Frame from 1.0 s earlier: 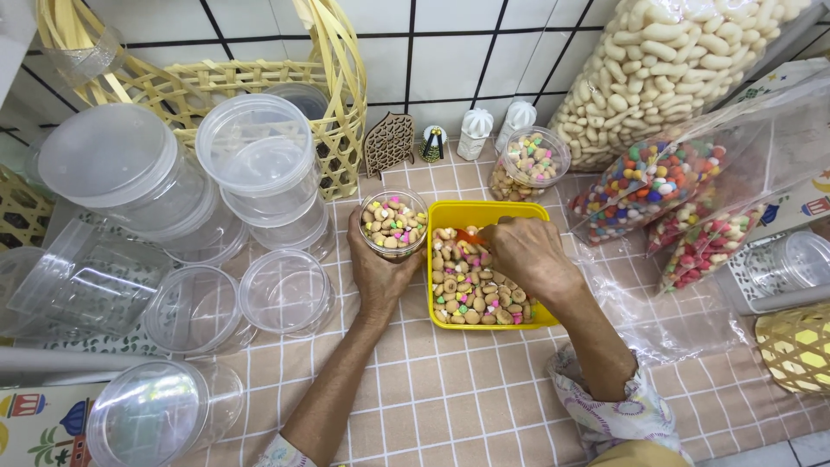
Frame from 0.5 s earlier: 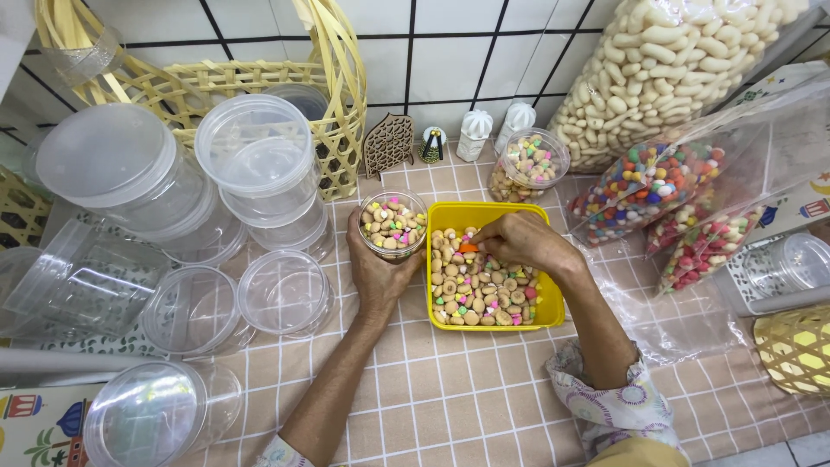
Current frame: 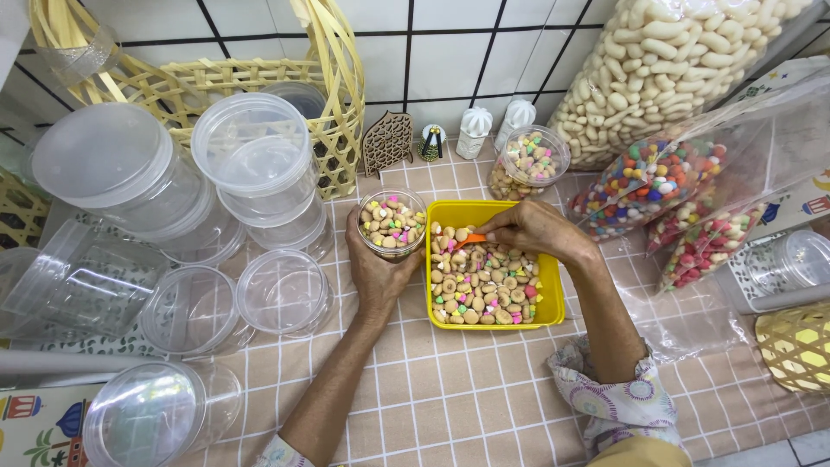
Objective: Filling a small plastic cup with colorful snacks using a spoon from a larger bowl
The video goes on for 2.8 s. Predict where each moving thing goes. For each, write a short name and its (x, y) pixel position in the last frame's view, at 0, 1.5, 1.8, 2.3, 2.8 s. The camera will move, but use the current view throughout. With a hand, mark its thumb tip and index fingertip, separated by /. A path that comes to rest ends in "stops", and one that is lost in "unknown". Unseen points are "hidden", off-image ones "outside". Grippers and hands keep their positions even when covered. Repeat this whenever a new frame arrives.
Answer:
small orange plastic spoon: (471, 239) (455, 218) (424, 203) (413, 216) (399, 218)
right hand: (487, 237)/(477, 231) (479, 223)/(468, 216) (460, 227)/(436, 210) (457, 230)/(440, 232) (455, 242)/(425, 217)

